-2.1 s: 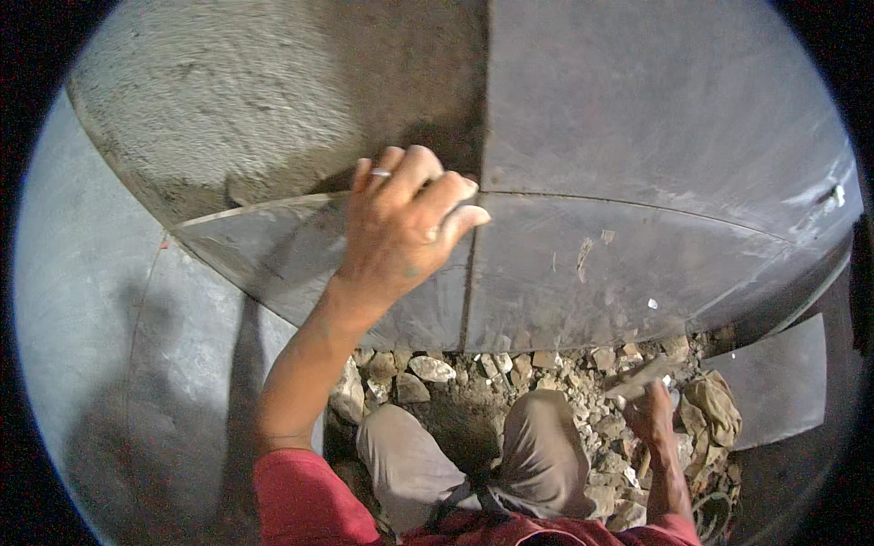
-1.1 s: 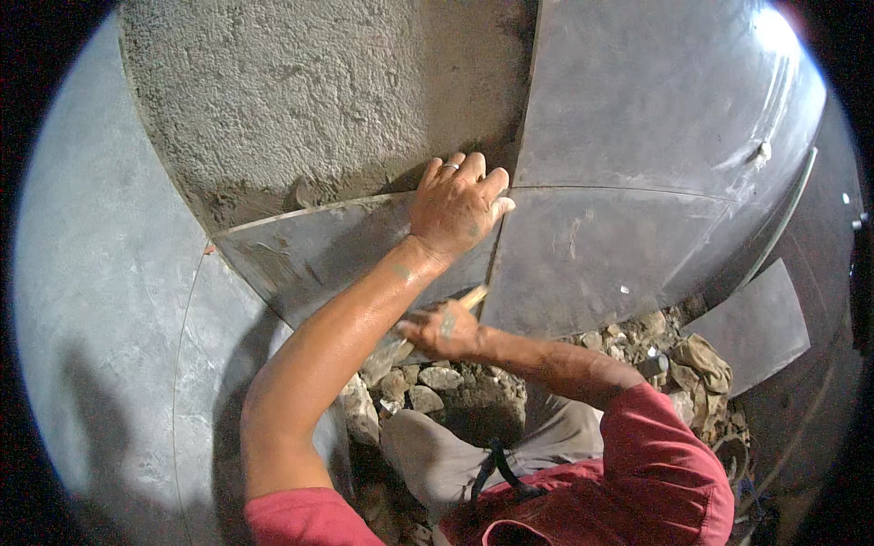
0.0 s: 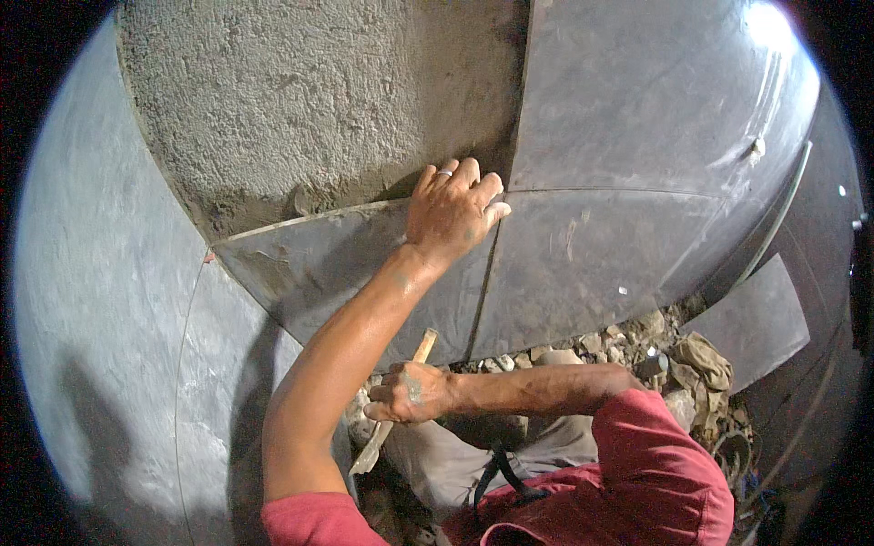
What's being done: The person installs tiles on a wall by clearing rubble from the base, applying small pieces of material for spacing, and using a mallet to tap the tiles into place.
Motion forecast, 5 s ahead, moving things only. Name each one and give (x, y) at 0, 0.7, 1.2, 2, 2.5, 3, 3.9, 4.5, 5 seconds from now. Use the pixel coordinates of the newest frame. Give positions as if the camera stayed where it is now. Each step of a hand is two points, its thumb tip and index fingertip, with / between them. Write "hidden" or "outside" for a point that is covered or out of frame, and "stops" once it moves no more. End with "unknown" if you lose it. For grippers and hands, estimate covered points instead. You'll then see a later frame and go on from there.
flat wooden stick: (396, 403) (419, 360) (408, 393) (448, 330) (655, 364) (639, 381) (645, 391) (649, 340) hidden
left hand: (505, 213)/(490, 193) (500, 210)/(485, 194) (506, 212)/(487, 191) (499, 205)/(488, 187) (488, 210)/(475, 193) (426, 194)/(410, 179) (431, 193)/(405, 179) (482, 203)/(469, 191) (493, 365)/(486, 365)
right hand: (402, 399)/(396, 392) (412, 384)/(401, 374) (413, 394)/(404, 389) (434, 359)/(436, 351) (622, 363)/(635, 339) (628, 400)/(634, 384) (657, 384)/(646, 374) (648, 356)/(647, 321) (599, 425)/(600, 403)

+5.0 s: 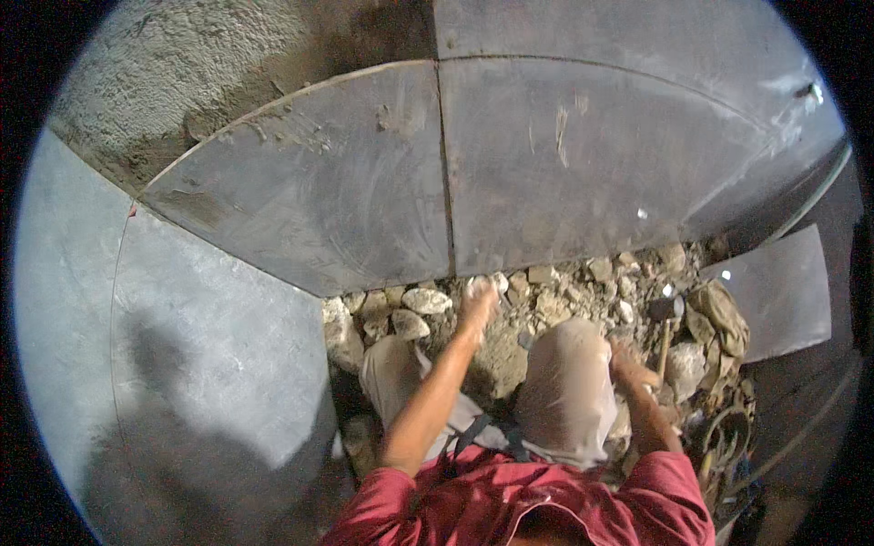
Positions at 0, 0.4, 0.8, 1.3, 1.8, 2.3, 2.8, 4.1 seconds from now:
flat brown tile fragment: (518, 285) (518, 285) (518, 285) (518, 285) (518, 285) (518, 285) (537, 285) (514, 282)
left hand: (490, 285)/(485, 283) (510, 288)/(517, 293) (505, 287)/(513, 294) (497, 284)/(504, 291) (497, 287)/(507, 297) (498, 290)/(505, 295) (495, 293)/(502, 299) (493, 293)/(495, 306)
right hand: (608, 366)/(612, 340) (613, 357)/(619, 342) (611, 353)/(617, 341) (602, 360)/(608, 350) (583, 355)/(584, 351) (556, 276)/(565, 278) (548, 292)/(547, 290) (520, 292)/(523, 294)

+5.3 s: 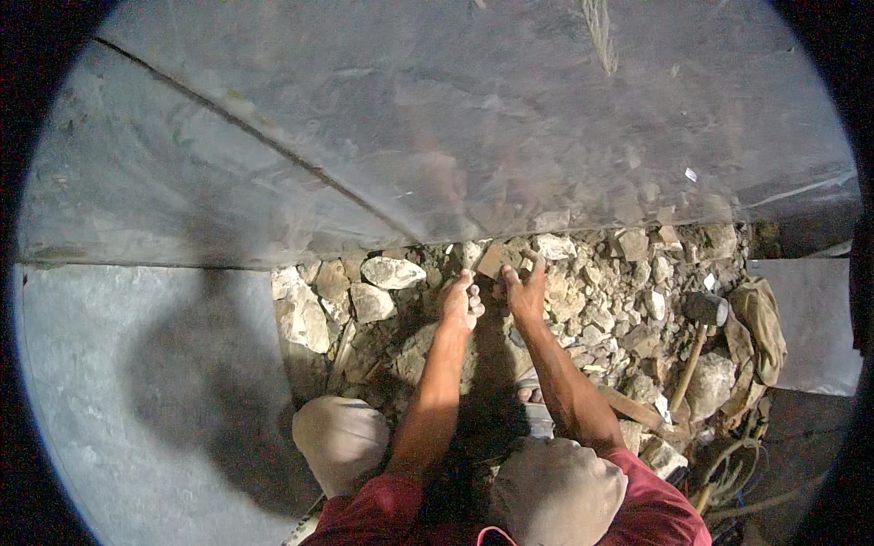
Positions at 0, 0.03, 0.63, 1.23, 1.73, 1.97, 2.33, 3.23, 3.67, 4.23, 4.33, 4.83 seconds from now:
flat brown tile fragment: (496, 259) (494, 260) (500, 254) (484, 254) (498, 253) (490, 254) (490, 255) (473, 257) (476, 259) (466, 263) (488, 253) (489, 262)
thin metal chisel: (467, 265) (467, 265) (473, 258) (459, 262) (472, 258) (464, 260) (460, 258) (455, 260) (451, 261) (445, 263) (466, 254) (460, 256)
left hand: (464, 268)/(470, 280) (465, 267)/(471, 280) (466, 263)/(472, 280) (461, 266)/(468, 284) (466, 263)/(473, 278) (463, 263)/(471, 282) (457, 266)/(462, 282) (455, 265)/(457, 287) (447, 267)/(449, 289) (449, 268)/(461, 281) (458, 268)/(464, 276) (468, 268)/(449, 257)
right hand: (507, 269)/(522, 255) (507, 270)/(522, 255) (497, 260)/(513, 259) (483, 256)/(501, 248) (489, 258)/(507, 246) (483, 257)/(502, 246) (479, 257)/(501, 250) (489, 257)/(494, 278) (470, 278)/(481, 276) (482, 259)/(486, 271) (489, 258)/(491, 272) (564, 296)/(561, 303)

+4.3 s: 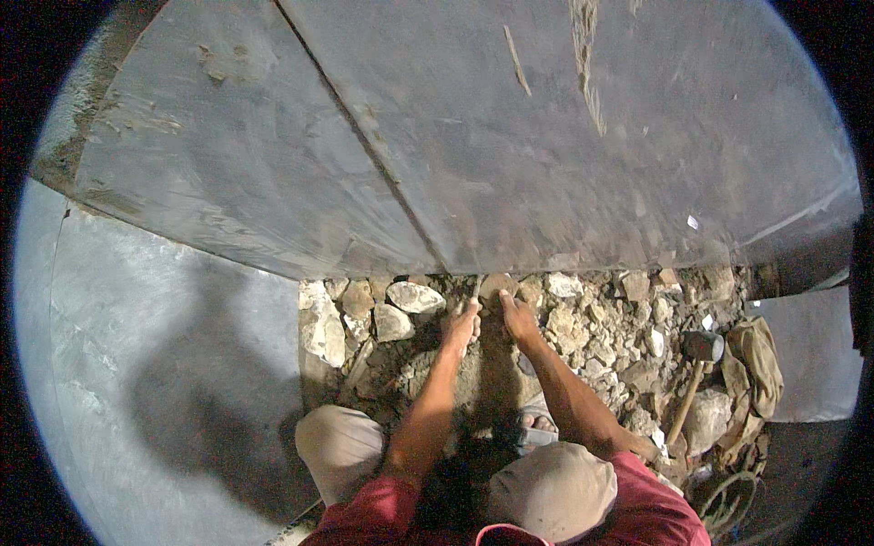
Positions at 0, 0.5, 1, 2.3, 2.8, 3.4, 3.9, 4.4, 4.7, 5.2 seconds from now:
rubber mallet with wooden handle: (696, 374) (696, 374) (696, 374) (696, 374) (696, 374) (678, 370) (752, 409) (693, 409) (671, 382) (664, 390)
thin metal chisel: (477, 289) (470, 292) hidden hidden (533, 334) hidden hidden hidden hidden hidden
left hand: (468, 301)/(473, 310) (477, 303)/(459, 293) (412, 213)/(409, 195) outside/(197, 19) outside/(187, 34) (226, 8)/(191, 39) (223, 2)/(184, 46) outside/(269, 10) outside outside
right hand: (496, 295)/(498, 308) (564, 331)/(560, 338) (611, 290)/(603, 270) (522, 303)/(537, 305) (708, 339)/(717, 335) (679, 368)/(683, 369) (754, 382)/(753, 379) (694, 381)/(686, 385) (680, 371)/(683, 372) (653, 398)/(659, 397)

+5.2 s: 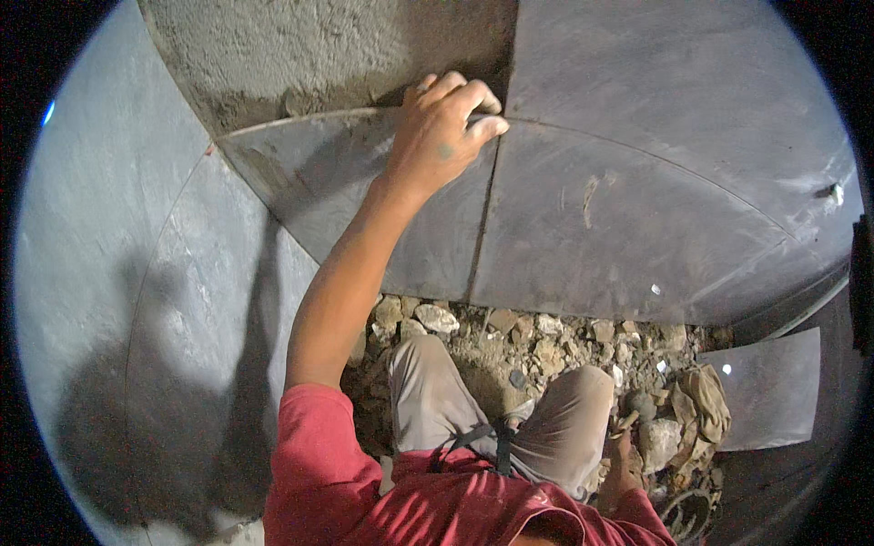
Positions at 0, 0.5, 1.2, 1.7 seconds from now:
left hand: (504, 125)/(489, 111) (496, 142)/(488, 132) (449, 311)/(461, 311) (409, 297)/(421, 295)
right hand: (618, 431)/(624, 431) (651, 314)/(648, 303) (420, 120)/(412, 95) (400, 113)/(414, 104)

